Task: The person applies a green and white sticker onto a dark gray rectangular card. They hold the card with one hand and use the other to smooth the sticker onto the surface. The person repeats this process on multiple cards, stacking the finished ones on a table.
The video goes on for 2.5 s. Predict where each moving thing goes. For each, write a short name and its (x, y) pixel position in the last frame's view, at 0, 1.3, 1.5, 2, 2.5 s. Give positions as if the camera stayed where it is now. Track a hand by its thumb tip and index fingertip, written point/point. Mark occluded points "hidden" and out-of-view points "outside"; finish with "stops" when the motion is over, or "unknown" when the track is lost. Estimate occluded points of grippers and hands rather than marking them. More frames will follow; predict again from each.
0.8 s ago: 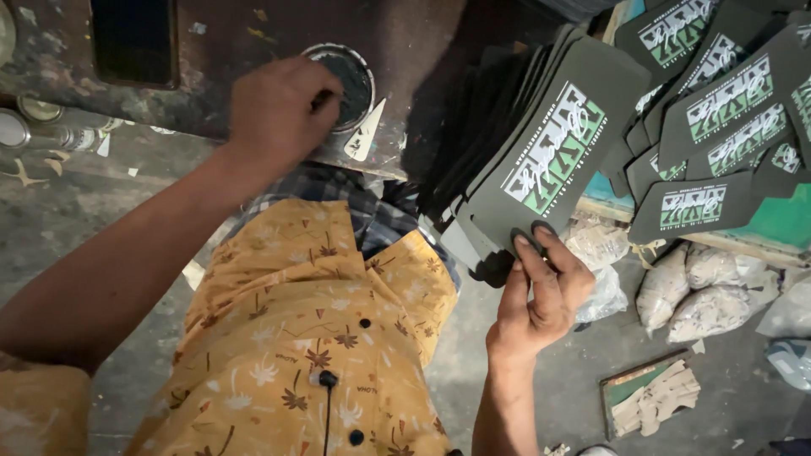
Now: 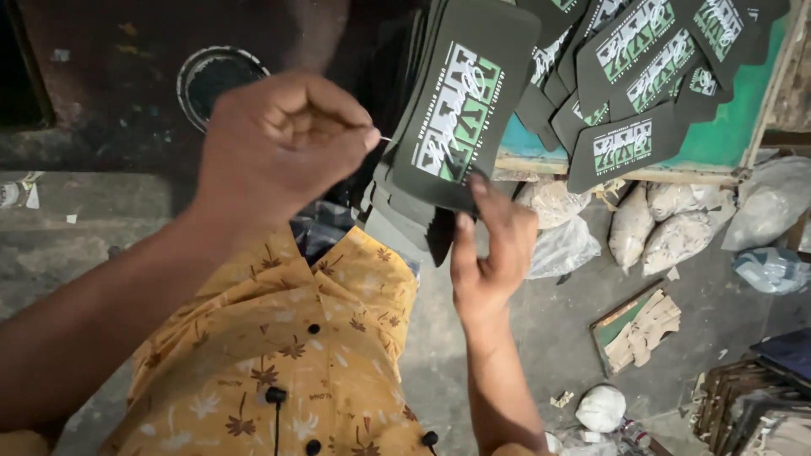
dark gray card with green and white logo: (459, 111) (457, 146) stops
left hand: (370, 137)/(362, 127) (422, 141)/(419, 139) stops
right hand: (460, 217)/(469, 192) (438, 246)/(426, 231) stops

